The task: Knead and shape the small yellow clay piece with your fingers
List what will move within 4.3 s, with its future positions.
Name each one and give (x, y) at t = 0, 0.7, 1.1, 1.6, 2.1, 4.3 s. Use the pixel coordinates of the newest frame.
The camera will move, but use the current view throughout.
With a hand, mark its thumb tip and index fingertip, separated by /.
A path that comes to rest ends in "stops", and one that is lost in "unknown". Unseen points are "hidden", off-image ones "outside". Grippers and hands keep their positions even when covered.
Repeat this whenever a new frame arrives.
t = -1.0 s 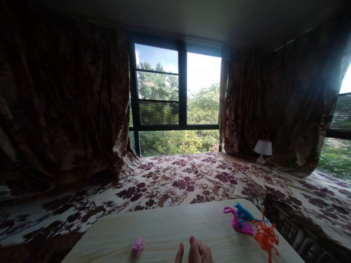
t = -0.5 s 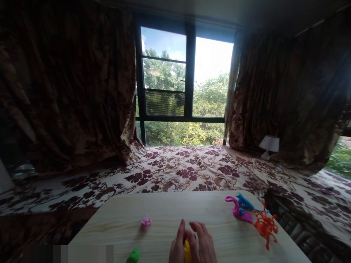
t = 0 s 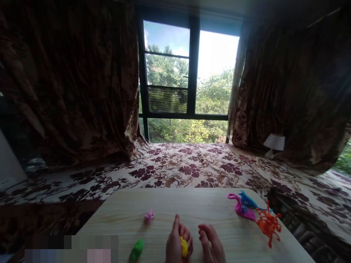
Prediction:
yellow clay piece: (184, 248) (187, 239) (183, 245) (193, 228) (197, 229) (197, 232)
left hand: (181, 215)/(185, 233) (186, 219)/(191, 225) (179, 217)/(181, 237) (190, 220)/(194, 216) (196, 228)/(198, 220) (199, 233)/(196, 231)
right hand: (202, 234)/(199, 230) (193, 247)/(191, 241) (200, 243)/(195, 236) (199, 242)/(196, 230) (201, 240)/(198, 231) (197, 239)/(198, 224)

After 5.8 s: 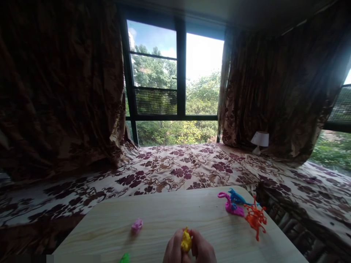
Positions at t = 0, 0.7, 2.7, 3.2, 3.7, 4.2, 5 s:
yellow clay piece: (186, 241) (176, 249) hidden (169, 232) (169, 245) (173, 236) (170, 246)
left hand: (185, 232)/(185, 235) (180, 230)/(178, 245) (174, 221)/(171, 248) (173, 224)/(171, 219) (173, 221)/(171, 245) (175, 224)/(175, 221) (172, 220)/(175, 240)
right hand: (186, 251)/(186, 236) (186, 256)/(184, 244) unknown

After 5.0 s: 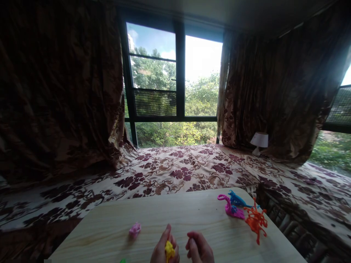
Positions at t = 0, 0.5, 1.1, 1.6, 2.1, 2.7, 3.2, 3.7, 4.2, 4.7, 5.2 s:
yellow clay piece: (169, 251) (183, 235) (184, 249) (182, 235) (181, 234) (185, 239) (177, 237) (168, 249) (173, 250) (178, 242) outside
left hand: (171, 224)/(173, 246) (184, 233)/(183, 229) (185, 236)/(187, 237) (178, 229)/(177, 225) (186, 236)/(182, 225) (186, 239)/(191, 233) (184, 232)/(182, 222) (166, 226)/(164, 242) (173, 228)/(176, 236) (178, 229)/(180, 227) (165, 227)/(163, 249)
right hand: (191, 239)/(187, 237) (184, 243)/(189, 228) (190, 239)/(189, 244) (190, 240)/(187, 229) (187, 247)/(184, 234) (185, 246)/(186, 241) (183, 248)/(182, 241) outside/(168, 253) (187, 254)/(182, 242) (182, 255)/(176, 249) (186, 254)/(180, 243)

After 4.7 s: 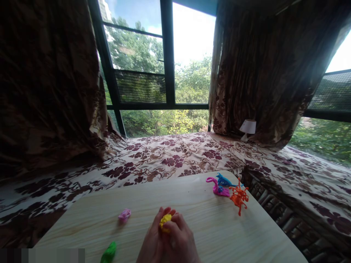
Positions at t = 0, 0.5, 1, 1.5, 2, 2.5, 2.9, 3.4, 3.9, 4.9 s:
yellow clay piece: (165, 222) (154, 242) (165, 221) (156, 230) (156, 238) (156, 221) (154, 228) (152, 239) (152, 223) (154, 229)
left hand: (166, 211)/(168, 209) (152, 211)/(150, 230) (162, 210)/(164, 203) (157, 211)/(158, 220) (154, 213)/(158, 227) (152, 214)/(158, 209) (154, 214)/(156, 217) (149, 214)/(153, 229) (149, 214)/(154, 213) (151, 215)/(156, 218)
right hand: (169, 233)/(162, 229) (173, 232)/(167, 223) (170, 232)/(168, 221) (166, 240)/(162, 225) (169, 232)/(165, 226) (176, 222)/(174, 217) (175, 225)/(173, 221) stops

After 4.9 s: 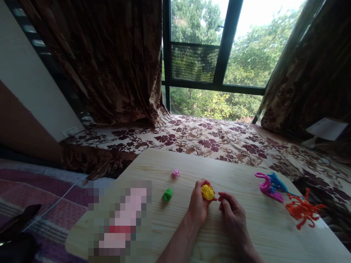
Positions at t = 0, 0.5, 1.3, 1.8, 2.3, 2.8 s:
yellow clay piece: (207, 192) (207, 195) (210, 190) (207, 195) (204, 199) (212, 193)

